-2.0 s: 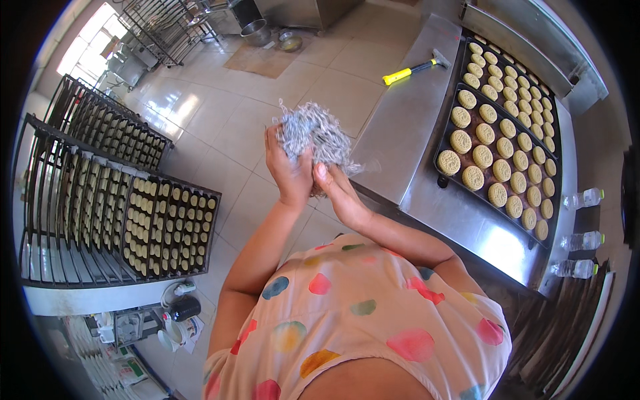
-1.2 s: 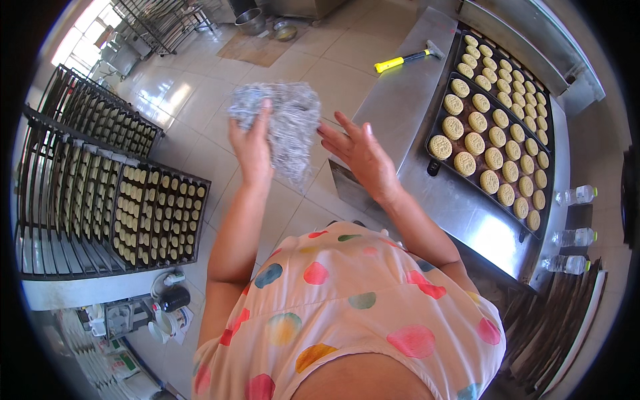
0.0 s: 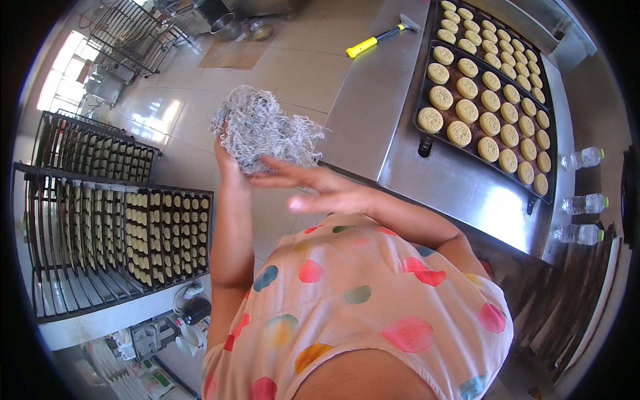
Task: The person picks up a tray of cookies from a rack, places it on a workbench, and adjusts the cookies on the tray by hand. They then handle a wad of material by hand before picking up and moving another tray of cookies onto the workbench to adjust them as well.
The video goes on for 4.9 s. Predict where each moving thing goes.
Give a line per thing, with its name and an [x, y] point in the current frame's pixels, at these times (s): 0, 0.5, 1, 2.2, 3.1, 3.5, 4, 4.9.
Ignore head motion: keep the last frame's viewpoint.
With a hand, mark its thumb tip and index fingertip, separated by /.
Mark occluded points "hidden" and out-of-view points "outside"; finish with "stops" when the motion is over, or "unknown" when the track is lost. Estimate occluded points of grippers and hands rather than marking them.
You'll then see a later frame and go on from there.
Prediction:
wad of grey-white string: [262, 130] [328, 100] [371, 102] [299, 122] stops
dark baking tray of cookies: [142, 238] [142, 238] [142, 238] [142, 238] [142, 238] [139, 239] [148, 235] [261, 236]
round embossed cookie: hidden hidden hidden hidden [124, 256] [122, 255] [128, 254] [204, 244]
round embossed cookie: hidden hidden hidden hidden [124, 243] [121, 243] [128, 241] [214, 225]
round embossed cookie: hidden hidden hidden hidden [133, 244] [132, 244] [143, 245] [240, 242]
round embossed cookie: hidden hidden hidden hidden [156, 264] [158, 263] [173, 271] [275, 297]
round embossed cookie: hidden hidden hidden hidden [155, 245] [157, 245] [173, 252] [293, 278]
round embossed cookie: hidden hidden hidden hidden [144, 245] [143, 244] [158, 248] [266, 258]
left hand: [233, 122]/[249, 114] [314, 90]/[321, 87] [365, 130]/[353, 104] [258, 266]/[255, 261] [176, 286]/[179, 285] [169, 278]/[170, 279] [176, 309]/[181, 297] [230, 311]/[240, 301]
right hand: [298, 191]/[272, 147] [339, 133]/[353, 88] [368, 116]/[395, 97] [263, 198]/[253, 193] [173, 196]/[174, 197] [164, 195]/[164, 192] [168, 172]/[175, 179] [346, 168]/[360, 182]

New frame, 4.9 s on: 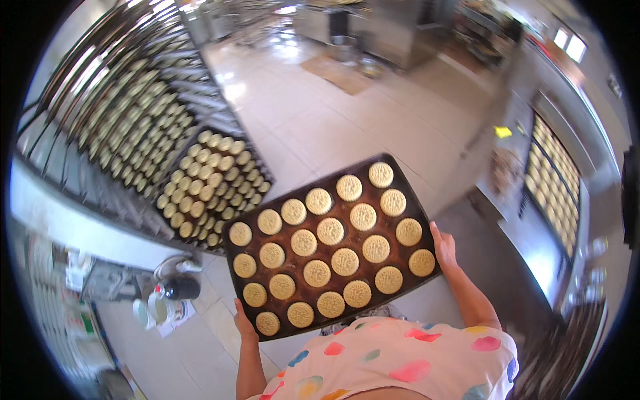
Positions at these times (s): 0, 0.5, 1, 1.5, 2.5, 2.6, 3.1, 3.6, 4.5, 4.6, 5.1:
dark baking tray of cookies: [330, 248] [461, 262] [487, 286] [493, 291] [494, 293] [485, 287] stops
round embossed cookie: [269, 222] [454, 198] [508, 227] [508, 228] [506, 227] [504, 225] [502, 222] stops
round embossed cookie: [293, 211] [480, 210] [522, 246] [520, 248] [520, 245] stops
round embossed cookie: [303, 243] [459, 251] [498, 274] stops
round embossed cookie: [300, 315] [393, 312] [425, 312] [425, 310] [432, 308] stops
round embossed cookie: [331, 305] [426, 323] [447, 334] [445, 332] [452, 330] stops
round embossed cookie: [317, 273] [442, 289] [475, 304] [473, 305] [478, 302] stops
left hand: [235, 304]/[250, 301] [329, 257]/[335, 261] [407, 239]/[391, 260] [407, 239]/[392, 256] [402, 240]/[396, 240] [402, 240]/[398, 241] [403, 243]/[402, 247] [403, 242]/[402, 247] [405, 240]/[403, 247] stops
right hand: [432, 225]/[432, 245] [531, 321]/[519, 319] [526, 369]/[516, 371] [520, 371]/[508, 373] [533, 353]/[539, 350] [531, 317]/[541, 313] [489, 221]/[508, 212] [489, 220]/[501, 212] [508, 243]/[524, 232] [508, 244]/[524, 232] [536, 283]/[545, 278]

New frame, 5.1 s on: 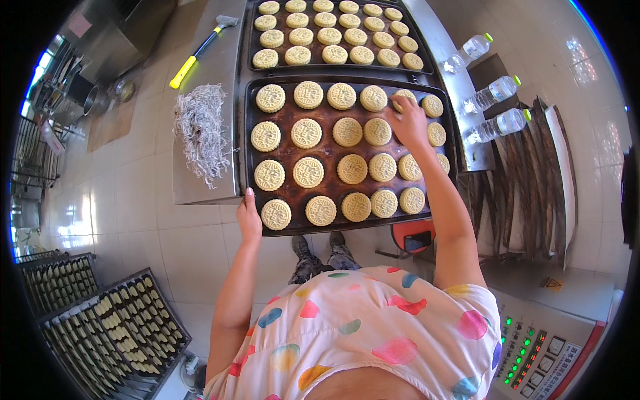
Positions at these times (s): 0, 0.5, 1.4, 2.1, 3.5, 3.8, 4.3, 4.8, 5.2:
round embossed cookie: [352, 169] [352, 169] [352, 169] [352, 169] [352, 169] [352, 169] [353, 172] [352, 171] [367, 116]
right hand: [392, 111]/[398, 100] [448, 182]/[452, 175] [339, 140]/[344, 119] [313, 218]/[320, 194] [345, 215]/[353, 193] [344, 216]/[351, 195] [347, 182]/[359, 156] [340, 178]/[347, 157] [386, 208]/[390, 214]

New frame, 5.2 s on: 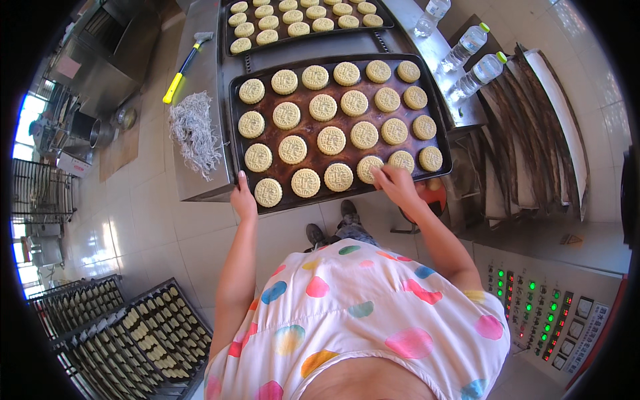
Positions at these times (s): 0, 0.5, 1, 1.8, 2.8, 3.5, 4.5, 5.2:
dark baking tray of cookies: [335, 128] [335, 125] [328, 100] [324, 87] [318, 82] [316, 80] [303, 59] [303, 59]
left hand: [242, 173]/[246, 182] [274, 210]/[277, 202] [260, 175]/[263, 174] [262, 156]/[264, 158] [267, 157]/[266, 157] [306, 174]/[297, 158] [256, 289]/[261, 289] [267, 300]/[274, 300]
right hand: [372, 173]/[380, 179] [425, 176]/[422, 169] [418, 139]/[416, 136] [411, 122]/[407, 119] [408, 116]/[408, 115] [408, 111]/[407, 115] [257, 195]/[257, 196] [183, 238]/[185, 237]

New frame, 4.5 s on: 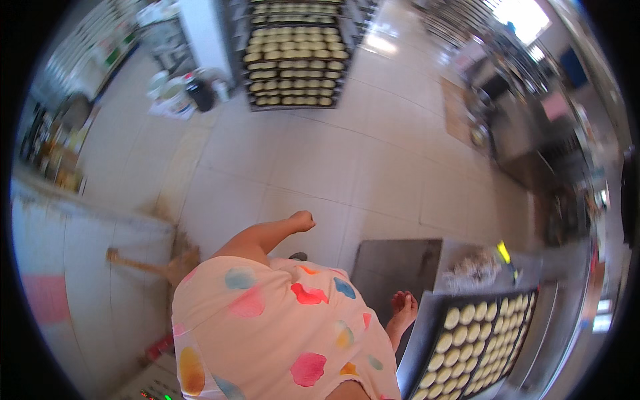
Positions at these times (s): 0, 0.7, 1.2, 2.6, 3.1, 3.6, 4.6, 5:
left hand: [315, 226]/[310, 228] [296, 226]/[291, 230] [298, 203]/[292, 206] [309, 151]/[305, 150] [354, 164]/[351, 163] [360, 105]/[355, 105] [370, 42]/[368, 43] [396, 20]/[395, 22]
right hand: [410, 297]/[407, 294] [411, 206]/[407, 205] [409, 191]/[404, 190] [366, 247]/[362, 249] [409, 200]/[406, 201] [416, 163]/[415, 165] [435, 57]/[434, 59] [432, 61]/[433, 63]

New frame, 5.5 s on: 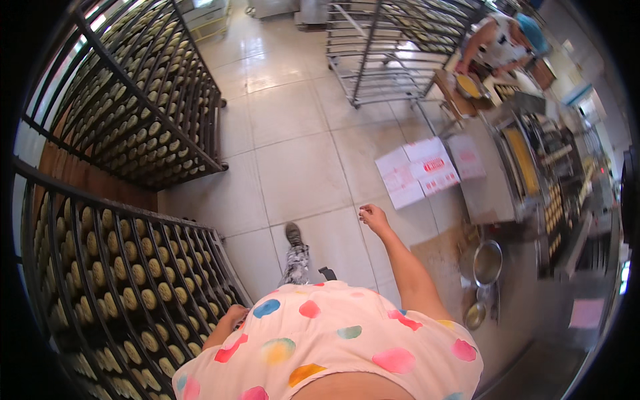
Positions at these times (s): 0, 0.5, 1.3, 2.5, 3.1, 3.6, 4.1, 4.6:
left hand: [249, 304]/[247, 309] [262, 134]/[261, 137] [244, 62]/[244, 64] [331, 6]/[329, 7] [363, 3]/[360, 3] [428, 14]/[427, 15] [441, 19]/[439, 19] [488, 46]/[487, 46]
right hand: [362, 214]/[361, 213] [372, 189]/[374, 194] [315, 56]/[317, 59] [327, 16]/[328, 20] [379, 16]/[378, 19] [422, 23]/[421, 25] [460, 46]/[459, 45] [484, 56]/[483, 57]

